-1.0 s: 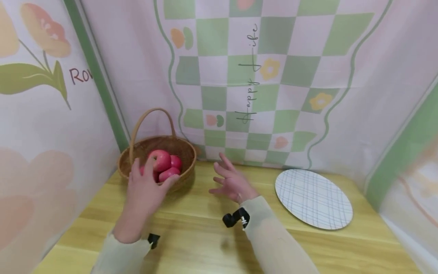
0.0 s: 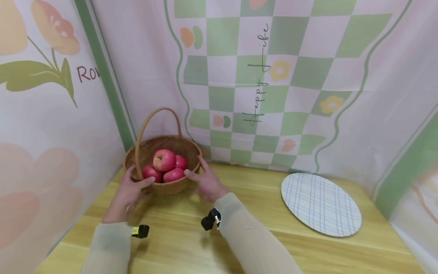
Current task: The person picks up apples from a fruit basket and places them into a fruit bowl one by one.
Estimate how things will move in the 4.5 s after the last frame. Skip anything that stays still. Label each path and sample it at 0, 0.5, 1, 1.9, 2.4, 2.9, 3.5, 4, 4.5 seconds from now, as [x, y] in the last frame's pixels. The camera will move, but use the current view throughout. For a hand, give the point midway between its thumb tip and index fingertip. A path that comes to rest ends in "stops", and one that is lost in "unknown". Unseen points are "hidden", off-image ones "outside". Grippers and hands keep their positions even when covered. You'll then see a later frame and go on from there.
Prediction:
wicker basket with handle: [163, 164] [171, 163] [186, 168] [211, 180] [220, 184] stops
red apple: [164, 160] [173, 160] [188, 167] [214, 179] [224, 182] [224, 182] [224, 182] [225, 183] [242, 175]
red apple: [174, 176] [182, 177] [198, 184] [225, 198] [235, 202] stops
red apple: [181, 163] [188, 163] [201, 166] [225, 177] hidden hidden hidden hidden [229, 182]
red apple: [152, 174] [161, 172] [174, 180] [197, 193] [206, 196] stops
red apple: hidden [165, 154] [179, 159] [201, 170] [210, 174] stops
left hand: [154, 171] [165, 173] [159, 166] [186, 178] [195, 182] stops
right hand: [201, 163] [209, 167] [226, 173] [255, 186] [266, 182] [244, 169] [233, 181] [232, 181] [255, 175]

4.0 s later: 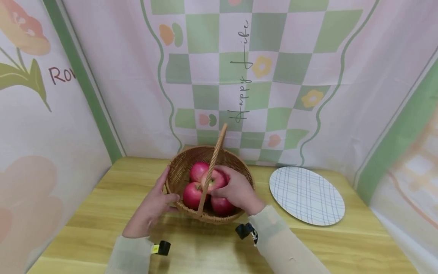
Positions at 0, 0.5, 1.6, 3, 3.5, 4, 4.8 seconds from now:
red apple: [214, 181] [229, 173] [291, 169] [301, 172] stops
left hand: [183, 180] [181, 181] [179, 182] [180, 182] [180, 181] [184, 181] [195, 180]
right hand: [220, 180] [242, 172] [318, 174] [318, 168] unknown

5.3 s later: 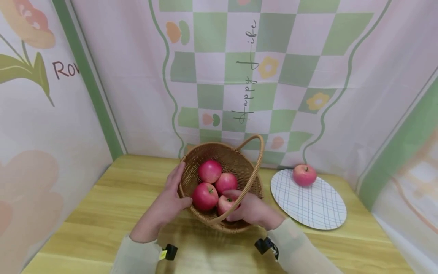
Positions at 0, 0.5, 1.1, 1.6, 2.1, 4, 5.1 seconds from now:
red apple: [229, 206] [229, 205] [234, 201] [250, 200] [294, 200] [330, 191] [330, 191]
right hand: [233, 205] [233, 205] [241, 199] [259, 196] [304, 197] unknown

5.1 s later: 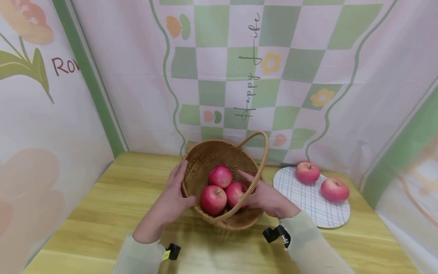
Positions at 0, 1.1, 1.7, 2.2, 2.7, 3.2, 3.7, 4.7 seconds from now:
red apple: [237, 194] [236, 192] [243, 189] [246, 187] [272, 182] [297, 187] [292, 189] [285, 183]
right hand: [247, 186] [241, 188] [248, 186] [253, 183] [279, 178] [304, 180] [300, 183] [295, 178]

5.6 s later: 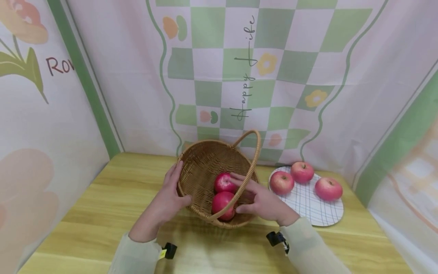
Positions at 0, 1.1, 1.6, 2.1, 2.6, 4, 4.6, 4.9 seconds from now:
red apple: [224, 205] [224, 209] [226, 205] [238, 189] [274, 187] [325, 207] stops
right hand: [241, 194] [231, 208] [231, 202] [247, 186] [285, 182] [335, 199] [340, 197] [336, 191]

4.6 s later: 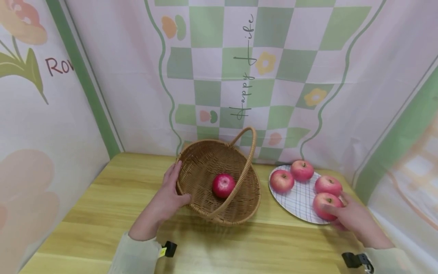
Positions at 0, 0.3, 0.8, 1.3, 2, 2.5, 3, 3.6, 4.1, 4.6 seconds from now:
red apple: [224, 186] [224, 186] [224, 186] [223, 185] [224, 194] [227, 196] [230, 198] [231, 197] [256, 181] [297, 196]
right hand: [339, 195] [336, 189] [261, 178] [231, 184] [230, 194] [233, 198] [235, 201] [237, 198] [266, 179] [305, 192]

